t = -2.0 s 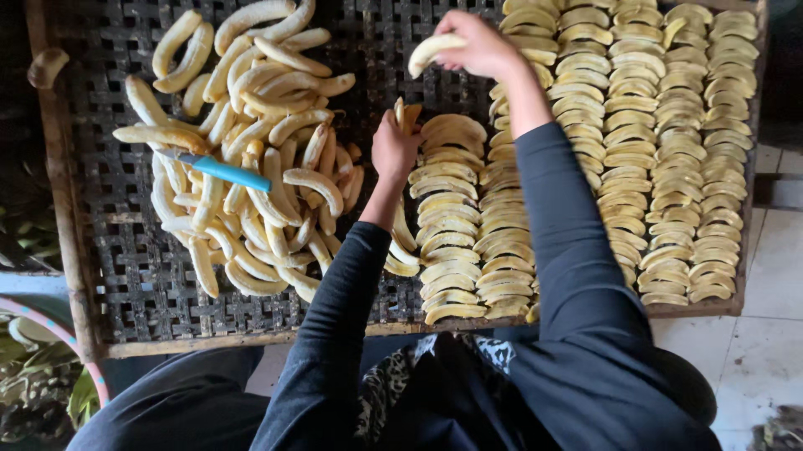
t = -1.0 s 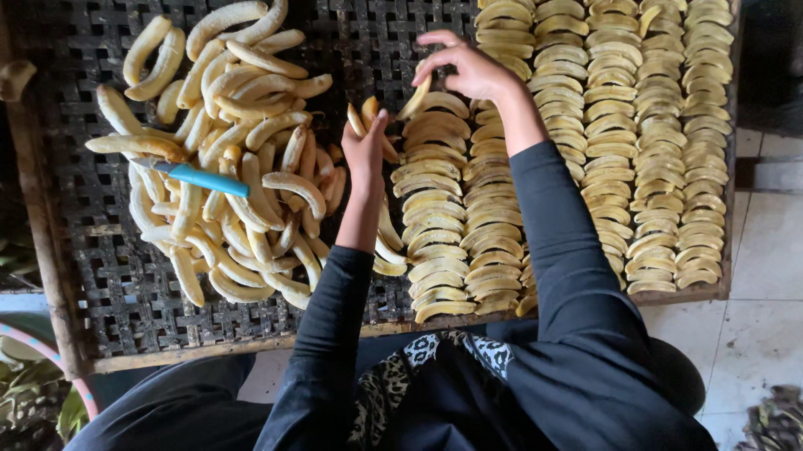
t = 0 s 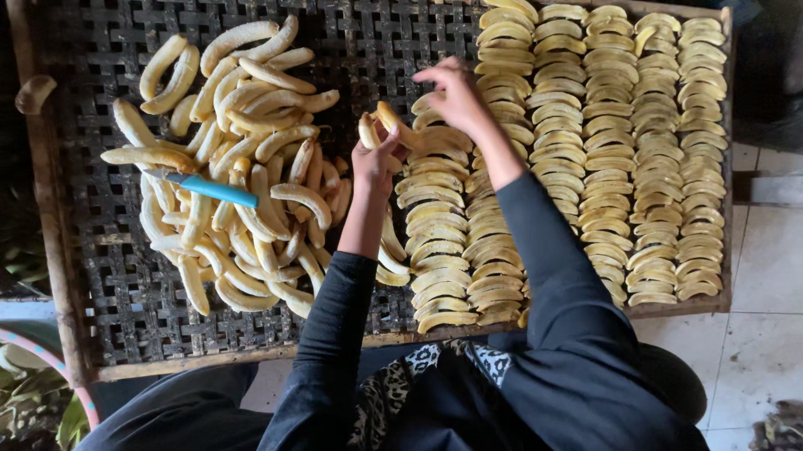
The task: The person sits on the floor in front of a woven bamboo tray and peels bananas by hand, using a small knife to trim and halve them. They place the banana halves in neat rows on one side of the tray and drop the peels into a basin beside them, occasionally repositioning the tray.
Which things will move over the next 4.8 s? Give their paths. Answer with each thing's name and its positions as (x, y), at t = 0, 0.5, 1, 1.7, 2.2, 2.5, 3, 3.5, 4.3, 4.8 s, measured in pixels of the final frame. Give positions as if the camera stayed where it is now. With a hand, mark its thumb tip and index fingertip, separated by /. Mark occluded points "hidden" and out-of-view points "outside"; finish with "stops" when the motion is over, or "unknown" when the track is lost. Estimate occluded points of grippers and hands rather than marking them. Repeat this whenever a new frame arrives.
peeled banana half: (394, 121) (395, 120) (438, 87) stops
peeled banana half: hidden hidden (394, 134) (404, 135) (429, 71) (443, 73) stops
peeled banana half: (368, 130) (365, 136) (368, 131) (388, 117) (357, 129) (382, 141) (424, 131) (438, 48) (443, 58) (443, 58)
peeled banana half: hidden hidden hidden hidden hidden hidden hidden hidden (394, 234) (383, 195)
left hand: (397, 124)/(390, 110) (385, 122)/(385, 123) (385, 120)/(391, 119) (402, 110)/(402, 131) (351, 106)/(367, 114) (360, 111)/(368, 109) (431, 137)/(429, 115) (396, 238)/(374, 209) (407, 238)/(384, 223) (391, 276)/(388, 242)
right hand: (419, 98)/(408, 82) (404, 125)/(401, 122) (444, 72)/(435, 58) (404, 142)/(401, 126) (437, 49)/(439, 41) (459, 50)/(456, 44) (420, 109)/(411, 116) (436, 18)/(429, 13) (406, 230)/(385, 211) (383, 171)/(388, 169)

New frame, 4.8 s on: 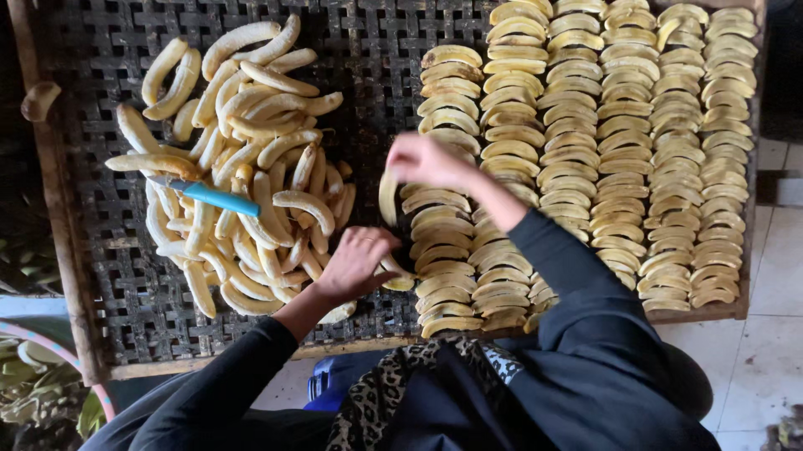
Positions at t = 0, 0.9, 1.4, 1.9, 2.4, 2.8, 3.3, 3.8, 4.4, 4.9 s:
peeled banana half: (388, 197) (448, 38) stops
peeled banana half: hidden (369, 160) (385, 118) (391, 109) (443, 10) (453, 24) stops
peeled banana half: hidden (377, 180) (379, 149) (380, 121) (396, 130) (403, 111) (446, 15) (456, 8) stops
peeled banana half: (398, 283) (398, 283) (398, 283) (398, 283) (398, 283) (398, 283) (398, 283) (396, 240) (410, 97) outside
left hand: (396, 277)/(393, 244) (375, 179)/(366, 170) (396, 160)/(384, 136) (386, 124)/(388, 120) (397, 143)/(399, 135) (400, 131)/(398, 114) (405, 274)/(402, 236) (387, 263)/(381, 247) (395, 211)/(377, 190) (383, 211)/(384, 203)
right hand: (388, 172)/(394, 169) (410, 105)/(410, 104) (396, 144)/(409, 143) (398, 129)/(395, 117) (444, 0)/(445, 2) (442, 1)/outside outside outside (411, 99)/(408, 105) outside

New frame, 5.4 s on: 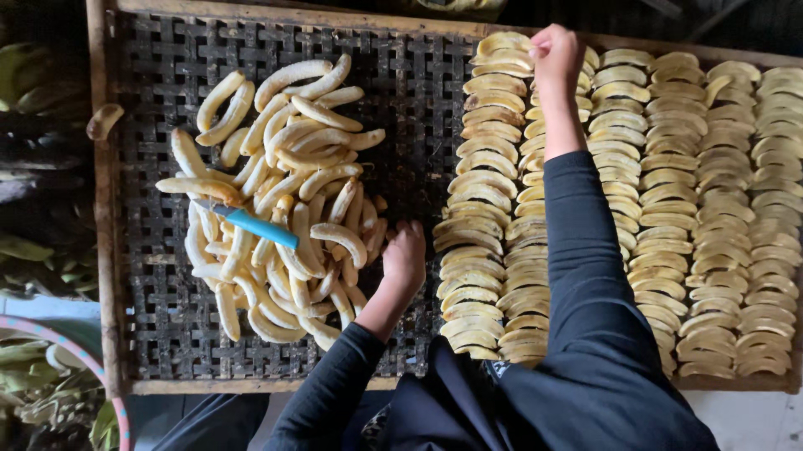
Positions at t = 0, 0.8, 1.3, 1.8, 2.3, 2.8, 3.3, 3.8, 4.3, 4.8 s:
knife with blue handle: (250, 223) (250, 223) (250, 223) (250, 223) (250, 223) (250, 223) (250, 223) (227, 200) (226, 186) (402, 288)
whole peeled banana: (357, 348) (357, 348) (357, 348) (359, 326) (354, 344) (352, 353) (343, 362) (348, 352) (352, 341) (361, 330)
left hand: (411, 240)/(412, 233) (404, 230)/(410, 215) (317, 315)/(304, 309) (394, 321)/(384, 309) (362, 329)/(358, 318) (364, 333)/(362, 320) (356, 329)/(351, 314) (355, 317)/(353, 305) (358, 318)/(351, 302) (368, 320)/(363, 298)
right hand: (528, 31)/(529, 27) (541, 284)/(537, 275) (373, 290)/(370, 284) (369, 239)/(365, 228) (384, 231)/(384, 221) (391, 253)/(390, 244) (343, 232)/(340, 225) (266, 176)/(241, 154) (264, 167)/(244, 162) (418, 264)/(419, 264)

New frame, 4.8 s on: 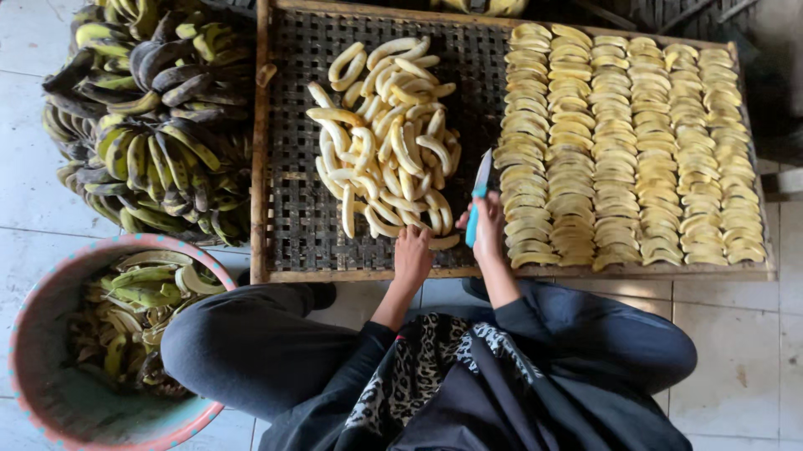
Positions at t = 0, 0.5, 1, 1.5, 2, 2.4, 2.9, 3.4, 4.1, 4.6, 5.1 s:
knife with blue handle: (477, 198) (473, 214) (468, 222) (474, 222) (436, 228) (429, 244) (420, 255) (433, 251) (458, 224) (471, 209) (427, 210)
whole peeled banana: (442, 242) (442, 241) (443, 245) (448, 220) (415, 208) (399, 224) (399, 230) (413, 239) (436, 249) (438, 260) (430, 259)
left hand: (433, 255)/(430, 234) (422, 241)/(429, 230) (436, 250)/(433, 233) (444, 229)/(445, 222) (407, 192)/(408, 181) (367, 199)/(376, 196) (362, 205)/(374, 202) (380, 207)/(392, 209) (422, 217)/(434, 218) (457, 239)/(465, 228) (422, 257)/(436, 246)
right hand: (477, 197)/(476, 199) (460, 225)/(463, 226) (449, 232)/(450, 230) (464, 232)/(459, 227) (424, 253)/(425, 257) (440, 259)/(436, 238) (436, 274)/(428, 245) (437, 263)/(430, 232) (448, 246)/(445, 221) (482, 222)/(493, 196) (416, 209)/(425, 204)

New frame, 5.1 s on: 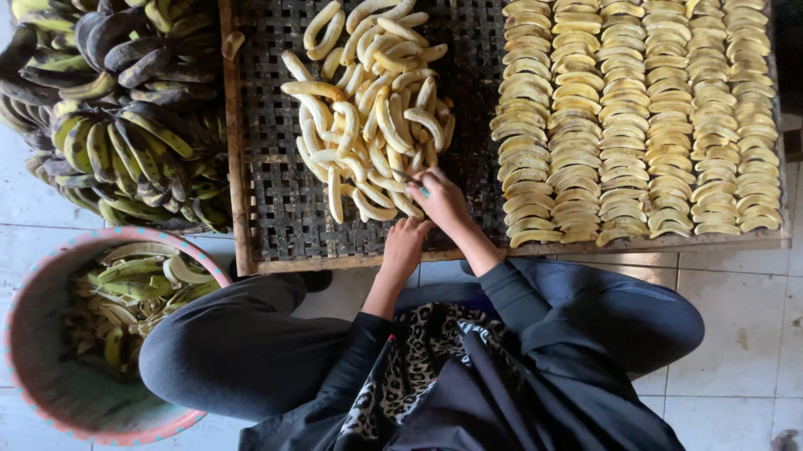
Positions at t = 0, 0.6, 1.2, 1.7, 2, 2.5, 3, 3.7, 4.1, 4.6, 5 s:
knife with blue handle: (419, 188) (431, 207) (443, 189) (463, 185) (480, 194) (474, 200) (487, 207) stops
woven bamboo tray with bananas: (504, 119) (504, 119) (504, 119) (504, 119) (504, 119) (504, 119) (504, 119) (486, 132) (485, 129) (481, 131) (501, 126)
whole peeled banana: (423, 239) (413, 238) (390, 220) (425, 235) (444, 236) stops
left hand: (417, 235)/(432, 222) (412, 245)/(395, 226) (392, 230)/(382, 218) (428, 242)/(422, 224) (446, 240)/(442, 224) (444, 243)/(447, 226) (367, 198)/(376, 200) (241, 174)/(225, 189) (229, 174)/(215, 165) (225, 180)/(215, 174) (226, 149)/(212, 171)
right hand: (409, 185)/(418, 179) (420, 208)/(425, 208) (435, 193)/(436, 194) (457, 189)/(472, 173) (478, 201)/(491, 176) (468, 213)/(483, 188) (621, 219)/(650, 220) (689, 238)/(692, 239) (680, 233)/(681, 237) (698, 235)/(695, 245) (786, 231)/(752, 198)

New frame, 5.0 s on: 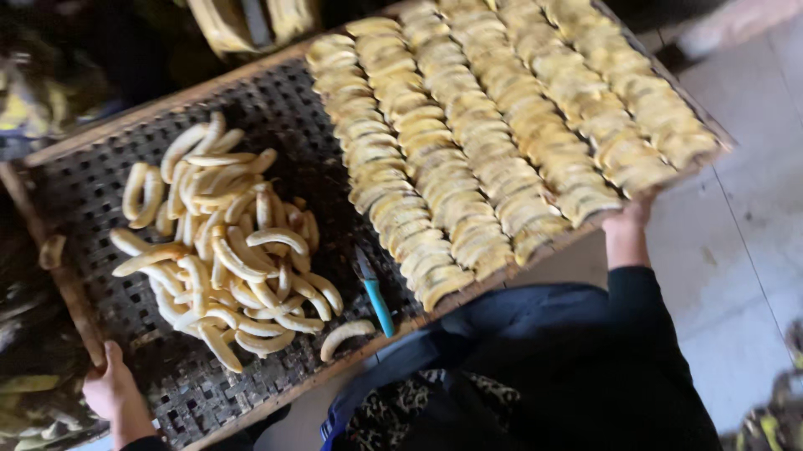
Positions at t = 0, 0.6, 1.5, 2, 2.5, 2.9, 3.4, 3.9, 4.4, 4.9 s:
woven bamboo tray with bananas: (358, 200) (381, 205) (383, 186) (383, 182) (307, 219) (299, 211) (289, 219) (176, 265) (95, 297) (197, 257)
empty woven bamboo tray: hidden hidden (64, 296) (64, 296) (75, 295) (79, 310) (85, 312) (82, 322) (55, 353) (67, 344)
left hand: (112, 335)/(110, 360) (106, 325)/(113, 350) (116, 311)/(136, 336) (118, 307)/(129, 314) (140, 316)/(145, 307) (100, 326)/(50, 347) (118, 317)/(126, 336) (122, 340)/(131, 346) (69, 377)/(75, 395) (71, 363)/(75, 389)
right hand: (671, 168)/(632, 145) (700, 198)/(689, 181) (641, 205)/(643, 194) (293, 388)/(288, 374) (131, 434)/(127, 410) (148, 410)/(172, 388) (157, 404)/(183, 384) (138, 446)/(161, 421) outside/(148, 435) (147, 425)/(173, 403)

